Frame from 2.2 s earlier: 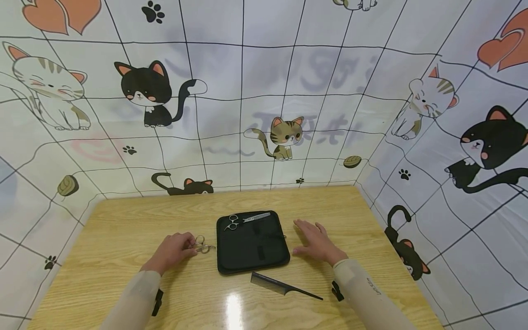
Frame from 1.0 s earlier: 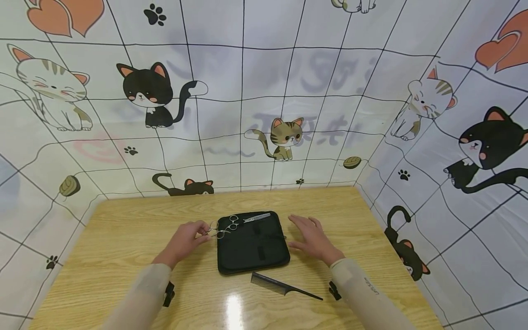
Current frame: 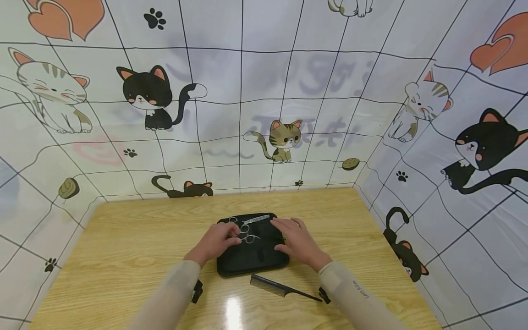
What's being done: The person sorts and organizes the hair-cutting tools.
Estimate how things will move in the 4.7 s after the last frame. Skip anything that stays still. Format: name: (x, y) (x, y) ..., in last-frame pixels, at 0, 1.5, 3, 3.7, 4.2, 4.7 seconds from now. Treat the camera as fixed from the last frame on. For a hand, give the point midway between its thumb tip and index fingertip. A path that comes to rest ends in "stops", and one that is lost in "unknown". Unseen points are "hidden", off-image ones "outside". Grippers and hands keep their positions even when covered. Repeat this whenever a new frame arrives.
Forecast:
silver hair-cutting scissors: (238, 236) (258, 239) (262, 237) (273, 228) (277, 228) (279, 229)
left hand: (242, 238) (262, 243) (248, 228) (219, 239) (222, 253) (224, 256)
right hand: (276, 235) (266, 241) (276, 241) (289, 234) (294, 236) (296, 236)

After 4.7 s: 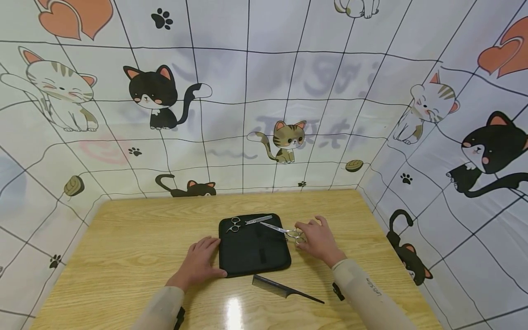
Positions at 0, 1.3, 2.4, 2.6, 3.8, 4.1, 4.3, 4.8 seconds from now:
silver hair-cutting scissors: (282, 230) (282, 233) (274, 231) (273, 231) (266, 232) stops
right hand: (299, 237) (298, 233) (292, 231) (291, 231) (284, 230) stops

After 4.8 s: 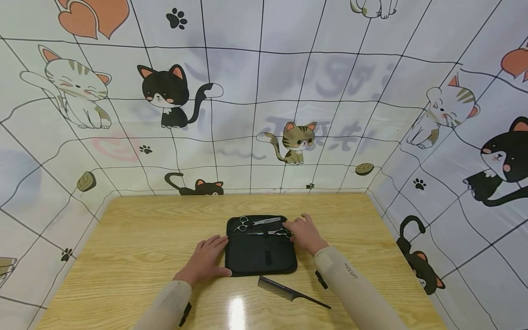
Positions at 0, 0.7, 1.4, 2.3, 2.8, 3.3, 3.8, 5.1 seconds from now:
silver hair-cutting scissors: (270, 233) (267, 233) (263, 233) (261, 234) stops
right hand: (290, 233) (288, 232) (285, 232) (281, 233) (279, 233) stops

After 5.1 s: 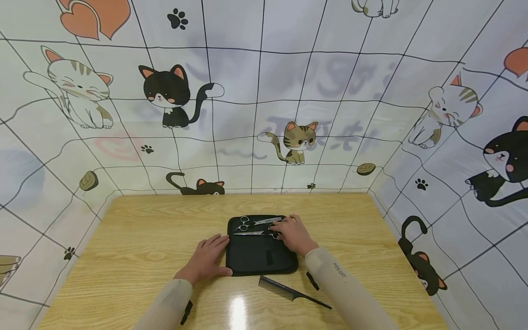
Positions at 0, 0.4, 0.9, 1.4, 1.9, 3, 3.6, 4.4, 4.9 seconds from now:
right hand: (277, 233) (277, 234) (281, 232) (292, 229) (302, 232) (307, 263) (307, 284) (306, 295) (306, 293)

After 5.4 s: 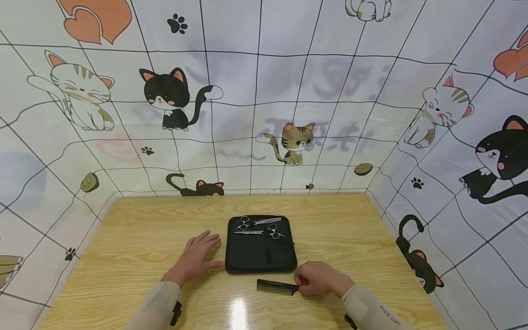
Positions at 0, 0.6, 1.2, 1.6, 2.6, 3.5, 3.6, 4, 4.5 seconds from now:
black tail comb: (294, 288) (294, 284) (291, 265) (287, 256) (278, 253) stops
right hand: (305, 289) (301, 283) (298, 266) (296, 258) (285, 254) (283, 254) stops

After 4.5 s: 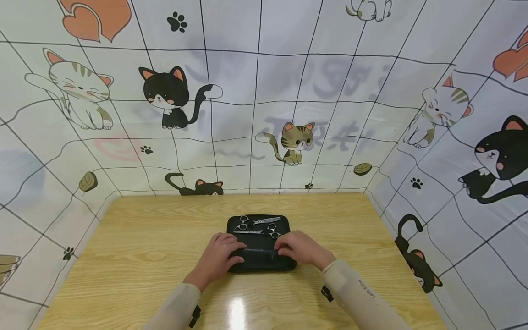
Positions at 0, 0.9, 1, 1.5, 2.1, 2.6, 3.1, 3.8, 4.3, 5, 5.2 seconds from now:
black tail comb: (273, 251) (258, 246) (255, 246) (244, 246) (233, 249) (230, 252) (234, 254) (239, 255) (244, 255) (250, 256) (249, 257)
left hand: (248, 254) (234, 249) (231, 249) (220, 248) (210, 250) (206, 253) (210, 256) (215, 257) (220, 258) stops
right hand: (280, 253) (295, 237) (296, 238) (295, 246) (291, 250) unknown

